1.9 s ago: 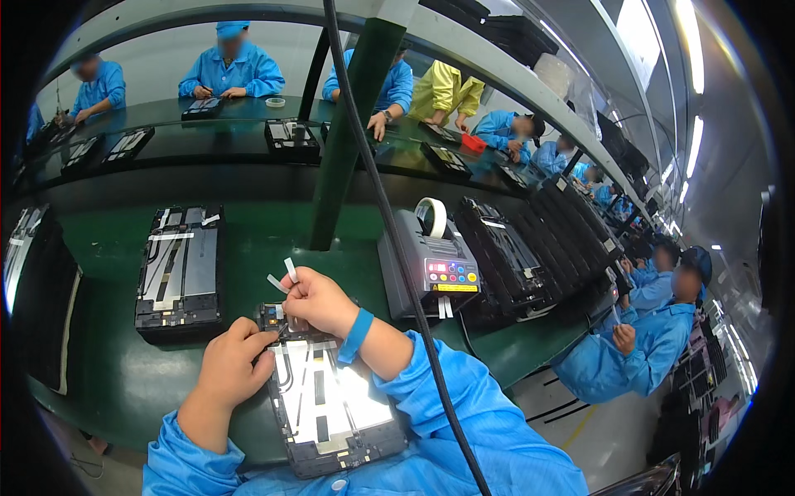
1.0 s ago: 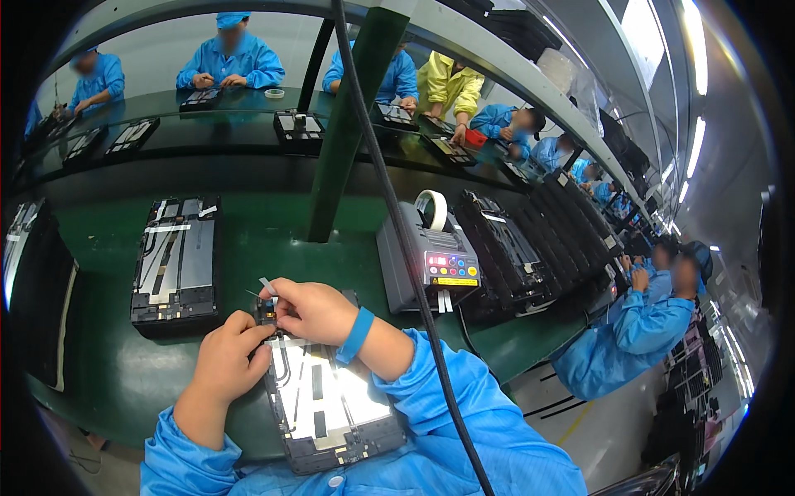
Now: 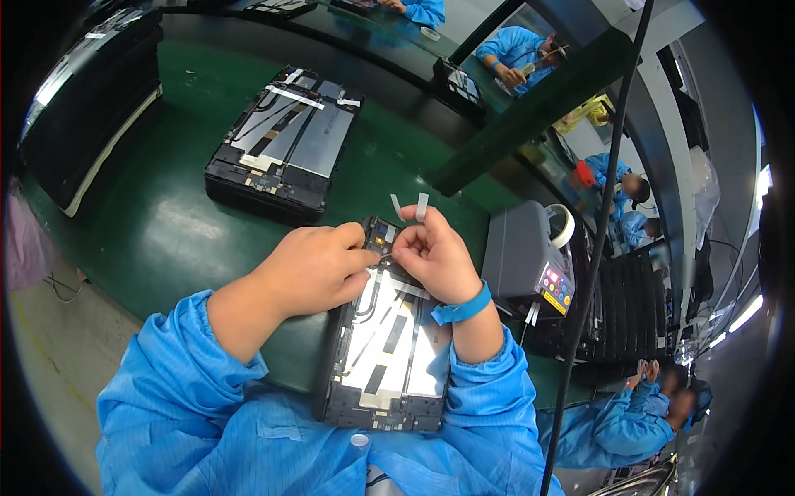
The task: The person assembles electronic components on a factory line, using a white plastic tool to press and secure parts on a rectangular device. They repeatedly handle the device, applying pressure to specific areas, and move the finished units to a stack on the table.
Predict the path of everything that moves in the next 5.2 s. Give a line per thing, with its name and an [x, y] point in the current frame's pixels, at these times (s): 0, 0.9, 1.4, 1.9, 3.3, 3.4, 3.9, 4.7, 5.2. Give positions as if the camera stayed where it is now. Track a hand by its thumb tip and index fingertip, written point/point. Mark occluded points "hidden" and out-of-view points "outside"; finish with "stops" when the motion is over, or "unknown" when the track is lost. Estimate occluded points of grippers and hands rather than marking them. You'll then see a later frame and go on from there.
short white tape strip: [396, 206] [390, 210] [391, 209] [390, 210] [391, 210] [391, 209] [390, 210] [384, 240] [381, 258]
short white tape strip: [421, 207] [416, 211] [416, 211] [416, 210] [413, 211] [413, 210] [412, 210] [407, 227] [404, 238]
right hand: [396, 251]/[399, 214] [397, 254]/[395, 221] [397, 251]/[398, 221] [396, 252]/[396, 220] [397, 256]/[400, 221] [397, 256]/[399, 222] [397, 255]/[398, 223] [385, 265]/[386, 254] [390, 261]/[395, 249]

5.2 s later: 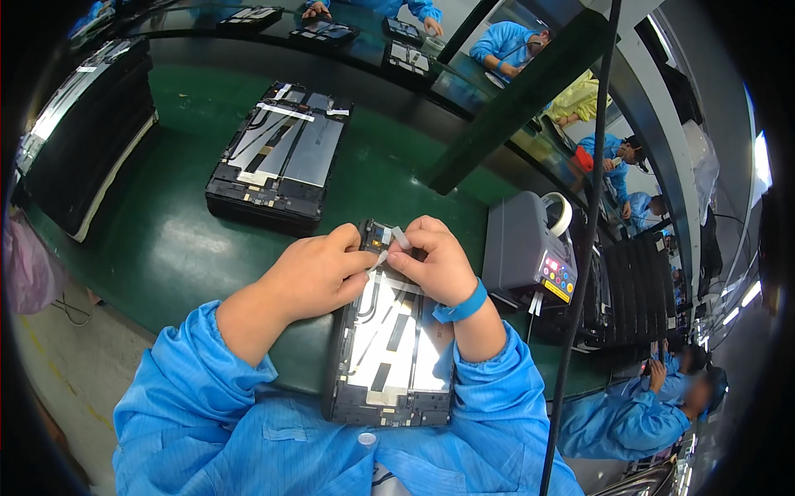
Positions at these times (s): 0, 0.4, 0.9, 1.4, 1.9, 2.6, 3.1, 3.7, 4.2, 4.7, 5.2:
short white tape strip: [380, 259] [389, 251] [386, 247] [386, 243] [385, 248] [385, 242] [385, 237] [383, 237] [381, 237] stops
short white tape strip: [401, 238] [409, 222] [399, 220] [398, 217] [397, 223] [397, 223] [407, 234] [401, 239] [407, 235] [456, 231] [400, 369]
right hand: [389, 261]/[393, 250] [397, 243]/[397, 248] [392, 235]/[396, 243] [393, 232]/[396, 241] [390, 237]/[394, 249] [389, 245]/[399, 244] [412, 264]/[390, 248] [416, 269]/[386, 251] [409, 271]/[387, 243] [433, 257]/[431, 247] [400, 386]/[391, 369]

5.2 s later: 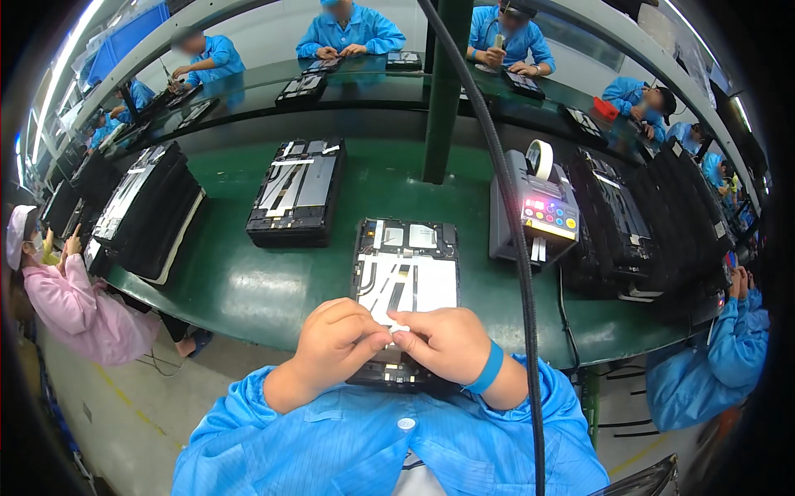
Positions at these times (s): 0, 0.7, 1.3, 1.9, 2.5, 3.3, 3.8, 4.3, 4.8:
short white tape strip: [397, 327] [445, 305] [456, 306] [455, 321] [454, 323] [454, 324] [455, 322] [466, 312] [473, 271]
left hand: [389, 340]/[380, 337] [367, 250]/[367, 243] [373, 248]/[370, 247] [378, 254]/[370, 252] [376, 248]/[370, 250] [373, 244]/[369, 247] [375, 246]/[372, 246] [375, 247]/[371, 246] [371, 239]/[370, 214]
right hand: [396, 341]/[393, 331] [448, 315]/[451, 315] [450, 324]/[458, 311] [450, 336]/[460, 324] [447, 340]/[458, 328] [448, 340]/[458, 330] [449, 337]/[458, 327] [454, 333]/[468, 316] [444, 322]/[464, 283]

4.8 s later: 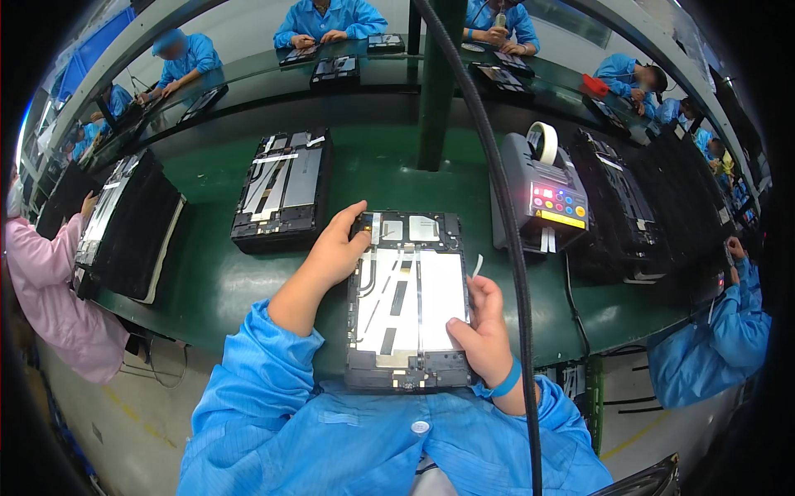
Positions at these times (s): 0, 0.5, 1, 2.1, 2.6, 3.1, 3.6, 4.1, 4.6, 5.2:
open tablet assembly with silver back: [409, 300] [392, 325] stops
short white tape strip: [376, 229] hidden hidden hidden hidden hidden hidden hidden hidden [353, 253]
short white tape strip: [478, 265] [482, 270] [482, 242] [436, 212] [443, 207] [427, 265] [432, 264] [431, 262] [431, 261] [428, 270]
left hand: [365, 236]/[362, 209] [392, 282]/[408, 249] [405, 301]/[421, 264] [408, 308]/[424, 264] [409, 294]/[422, 259] [409, 280]/[421, 260] [420, 263]/[419, 260] [424, 264]/[416, 255] [422, 254]/[418, 252] [333, 356]/[318, 306]
right hand: [451, 322]/[469, 279] [462, 319]/[473, 276] [474, 287]/[478, 251] [434, 254]/[433, 221] [442, 243]/[444, 221] [435, 252]/[440, 255] [436, 252]/[440, 257] [435, 257]/[442, 255] [435, 249]/[447, 247] [441, 343]/[451, 303]

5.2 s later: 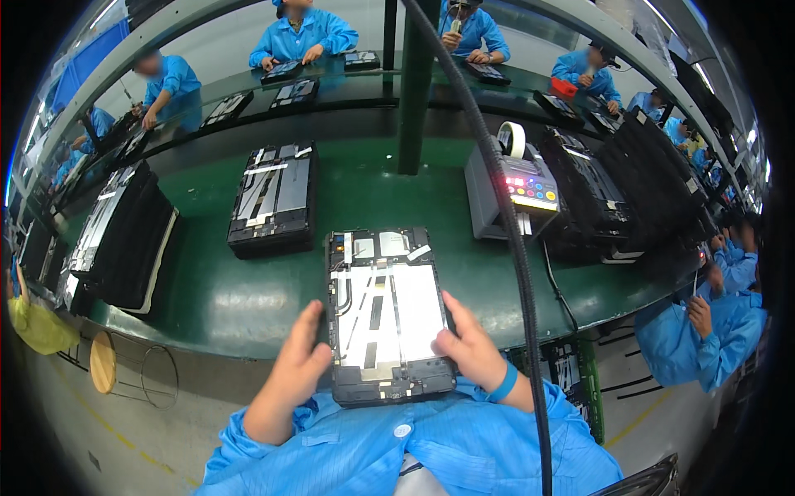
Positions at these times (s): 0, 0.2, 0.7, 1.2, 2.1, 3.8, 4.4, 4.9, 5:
open tablet assembly with silver back: [386, 312] [391, 306] [281, 167] [277, 187] [273, 186] stops
short white tape strip: [419, 253] [422, 241] [324, 117] [309, 142] stops
left hand: [334, 345]/[316, 300] [351, 359]/[327, 299] [209, 168]/[239, 157] [212, 189]/[241, 182] [208, 197]/[237, 192] [209, 198]/[225, 185] [316, 347]/[315, 328] [339, 372]/[333, 326] [348, 381]/[341, 321]
right hand: [435, 328]/[441, 291] [431, 333]/[447, 280] [315, 191]/[341, 152] [307, 213]/[324, 170] [308, 206]/[323, 176] [319, 195]/[329, 164] [443, 358]/[433, 347] [443, 391]/[429, 354] [444, 381]/[435, 343]

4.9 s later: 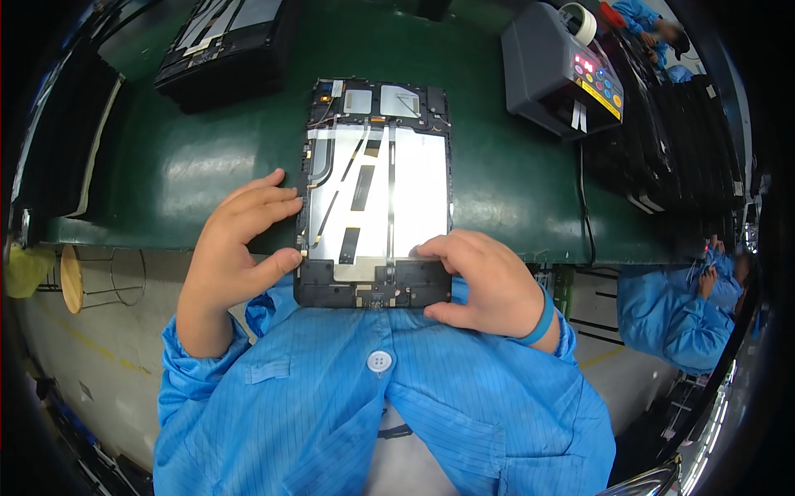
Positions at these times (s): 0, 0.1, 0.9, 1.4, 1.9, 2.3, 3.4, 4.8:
open tablet assembly with silver back: [376, 195] [382, 181] [391, 162] [390, 160] [392, 162] [392, 165] stops
short white tape strip: [576, 117] [576, 117] [576, 117] [576, 117] [576, 117] [576, 117] [576, 120] [365, 50]
short white tape strip: [584, 119] [584, 119] [584, 119] [584, 119] [584, 119] [584, 119] [583, 122] [387, 40]
left hand: [301, 269]/[296, 202] [313, 282]/[308, 194] [345, 272]/[302, 179] [343, 273]/[300, 177] [343, 279]/[320, 202] [341, 269]/[329, 211] [344, 271]/[325, 222] [325, 110]/[327, 104]
right hand: [437, 305]/[427, 253] [440, 292]/[437, 239] [458, 287]/[495, 232] [462, 288]/[496, 234] [452, 272]/[476, 239] [435, 278]/[435, 263] [587, 134]/[558, 139] [382, 110]/[377, 57]

